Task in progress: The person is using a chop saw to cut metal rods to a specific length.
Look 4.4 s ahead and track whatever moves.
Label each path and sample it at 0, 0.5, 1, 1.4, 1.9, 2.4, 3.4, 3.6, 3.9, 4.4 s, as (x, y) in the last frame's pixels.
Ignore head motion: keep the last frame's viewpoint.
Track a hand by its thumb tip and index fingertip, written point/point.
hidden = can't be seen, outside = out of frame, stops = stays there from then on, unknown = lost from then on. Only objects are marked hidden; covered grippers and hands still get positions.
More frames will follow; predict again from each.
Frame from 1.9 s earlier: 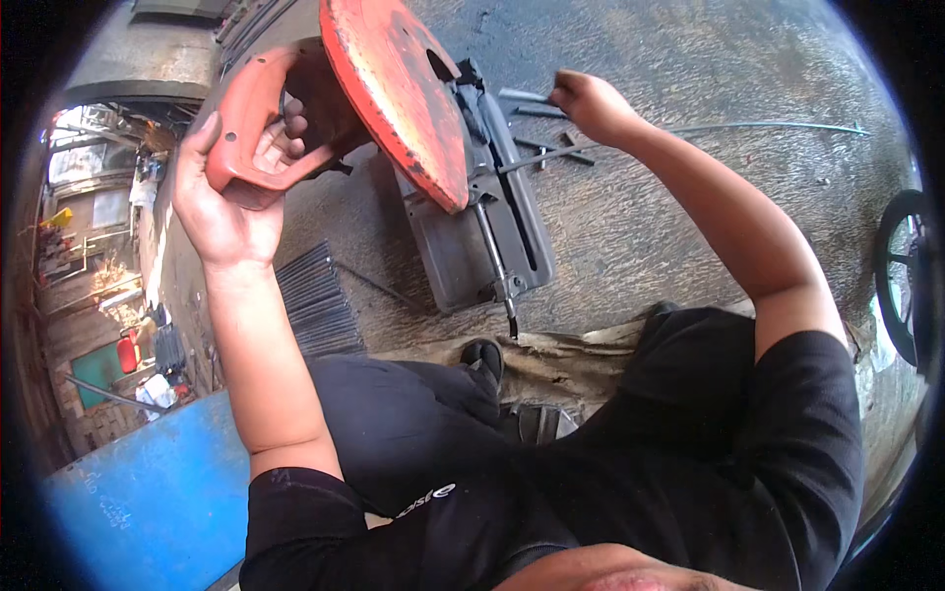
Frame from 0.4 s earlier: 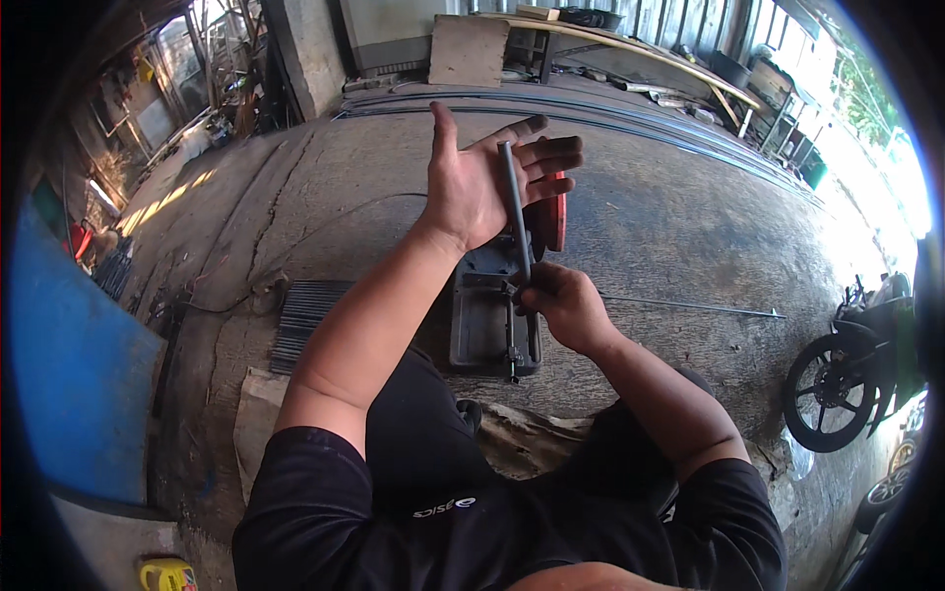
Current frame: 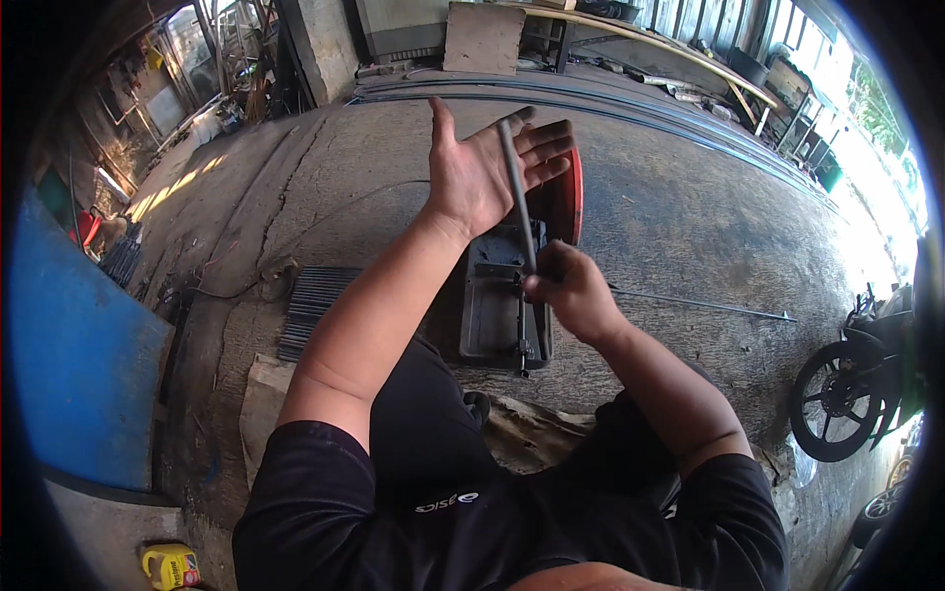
short steel rod: (518, 202) (602, 190) (521, 239) (511, 241) (414, 210) (300, 275) (321, 368) (323, 370) (322, 370) (330, 373)
left hand: (426, 103)/(547, 114) (565, 192)/(572, 169) (523, 178)/(512, 189) (506, 161)/(516, 176) (397, 173)/(397, 185) (285, 262)/(284, 272) (311, 356)/(307, 365) stops
right hand: (524, 282)/(532, 275) (617, 187)/(602, 186) (549, 239)/(561, 235) (519, 271)/(515, 257) (424, 232)/(424, 218) (320, 287)/(325, 278) (334, 361)/(335, 361) (334, 359)/(335, 359) (337, 359)/(337, 358) (345, 357)/(348, 351)

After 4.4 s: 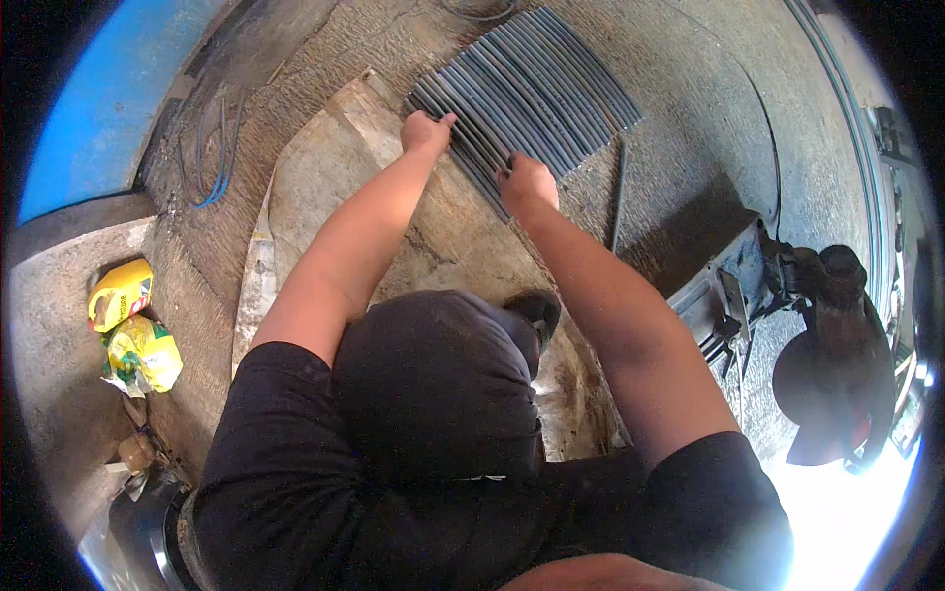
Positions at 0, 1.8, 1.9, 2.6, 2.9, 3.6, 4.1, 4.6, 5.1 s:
short steel rod: (617, 195) (752, 272) (749, 277) (703, 274) (694, 273) (709, 283) stops
left hand: (454, 118)/(438, 129) (763, 248)/(743, 247) (760, 255)/(738, 247) (707, 255)/(687, 247) (701, 252)/(678, 243) (712, 281)/(692, 265) (724, 348)/(706, 337) (718, 343)/(701, 343) (727, 330)/(711, 335)
right hand: (505, 176)/(513, 167) (743, 294)/(744, 296) (742, 297)/(744, 299) (692, 306)/(691, 300) (684, 296)/(695, 282) (715, 309)/(715, 304) (725, 353)/(713, 352) (732, 347)/(725, 344) (736, 342)/(725, 335)

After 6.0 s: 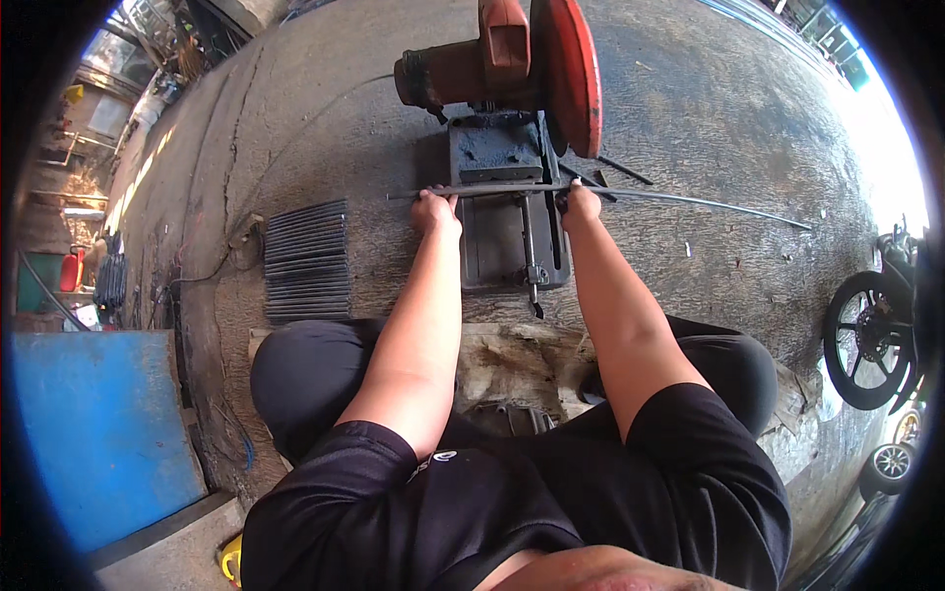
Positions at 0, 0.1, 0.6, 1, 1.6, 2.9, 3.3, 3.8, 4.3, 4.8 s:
short steel rod: (480, 189) (484, 188) (492, 182) (501, 190) (502, 188) (497, 192) stops
long steel rod: (623, 194) (622, 190) (623, 184) (613, 186) stops
left hand: (422, 190)/(431, 185) (427, 188)/(435, 183) (436, 195)/(440, 195) (437, 209)/(443, 213) (436, 200)/(442, 202) (427, 195)/(428, 198) (431, 195)/(434, 199) (425, 194)/(428, 198) stops
right hand: (578, 180)/(569, 193) (571, 180)/(570, 192) (568, 188)/(568, 183) (577, 185)/(582, 190) (599, 184)/(598, 186) (594, 179)/(591, 181) (595, 184)/(591, 185) (596, 187)/(593, 186) (583, 200)/(586, 193) (584, 197)/(585, 191)

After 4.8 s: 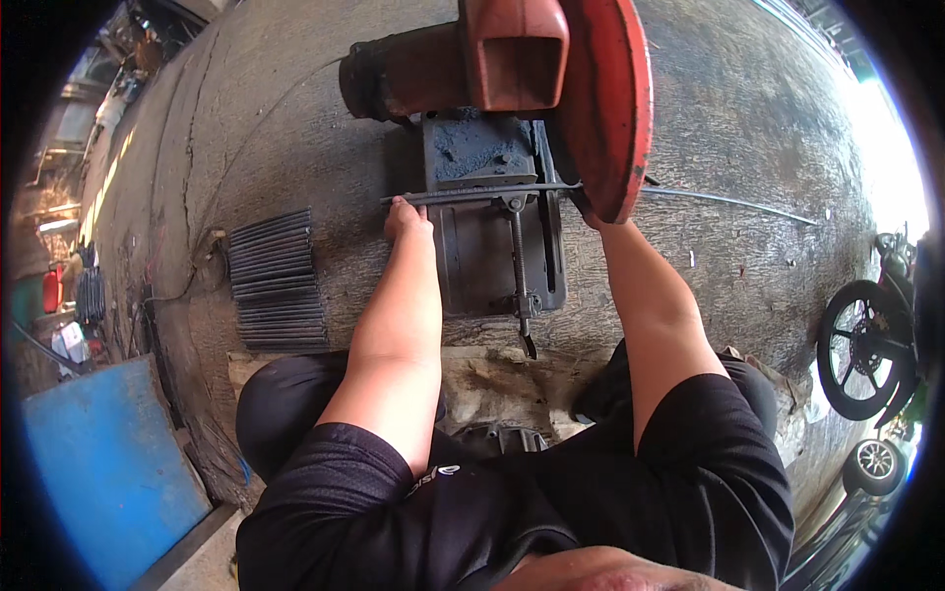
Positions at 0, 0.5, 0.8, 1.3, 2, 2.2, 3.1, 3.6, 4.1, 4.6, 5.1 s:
short steel rod: (475, 194) (474, 194) (474, 194) (478, 191) (423, 205) hidden hidden (396, 209) (396, 214) (391, 214) (416, 221)
long steel rod: (607, 189) (606, 185) (607, 185) (629, 186) (640, 189) (634, 188) (617, 190) (618, 190) (617, 193) (617, 194) (641, 225)
red chop saw: (520, 77) (520, 77) (520, 77) (520, 77) (516, 183) (513, 192) stops
left hand: (393, 196)/(399, 198) (392, 201)/(399, 204) (392, 199)/(399, 203) (393, 197)/(403, 199) (399, 195)/(406, 198) (399, 201)/(405, 203) (401, 204)/(406, 205) (402, 204)/(407, 205) (401, 204)/(407, 204) (394, 203)/(402, 204) (370, 230)/(380, 235)
right hand: (581, 197)/(582, 189) (573, 191)/(581, 193) (574, 194)/(581, 196) (673, 71)/(646, 71) (575, 252)/(617, 205) (567, 273)/(605, 234) (564, 280)/(600, 246) (563, 278)/(602, 247) (566, 277)/(603, 246) (564, 277)/(602, 241) (569, 269)/(631, 226)

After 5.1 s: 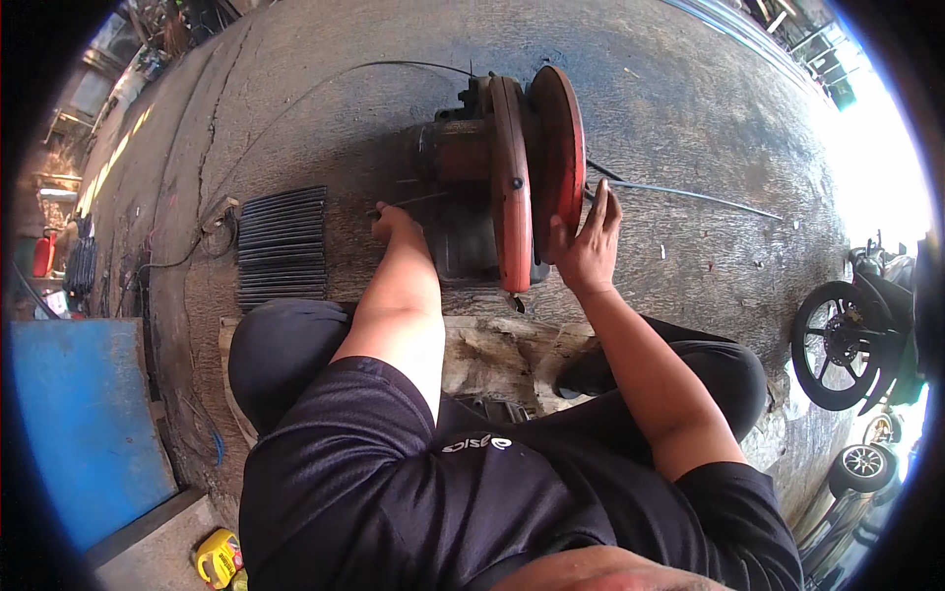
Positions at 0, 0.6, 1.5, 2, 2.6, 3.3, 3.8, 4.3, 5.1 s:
short steel rod: (424, 198) (374, 221) (362, 225) (371, 234) stops
left hand: (381, 204)/(389, 212) (332, 227)/(343, 228) (365, 224)/(366, 232) (447, 241)/(446, 249) (493, 272)/(505, 273) (478, 262)/(501, 263) (479, 260)/(490, 261) (478, 265)/(488, 270) (498, 281)/(497, 290)
right hand: (555, 218)/(603, 180) (393, 219)/(385, 199) (393, 274)/(386, 265) (461, 301)/(458, 293) (509, 294)/(507, 285) (525, 284)/(524, 280) (505, 290)/(516, 283) (536, 286)/(539, 286) (510, 293)/(518, 290)

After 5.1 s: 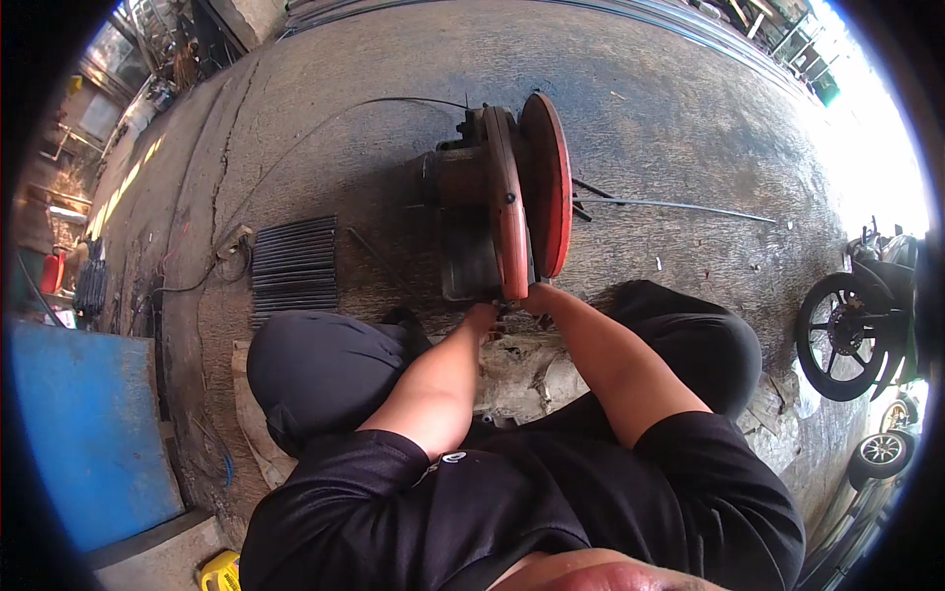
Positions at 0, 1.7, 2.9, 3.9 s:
left hand: (502, 303)/(502, 312) (516, 311)/(493, 270) (527, 215)/(499, 194) (530, 215)/(483, 166)
right hand: (514, 312)/(521, 310) (506, 319)/(513, 317) (543, 180)/(568, 174) (541, 154)/(561, 137)

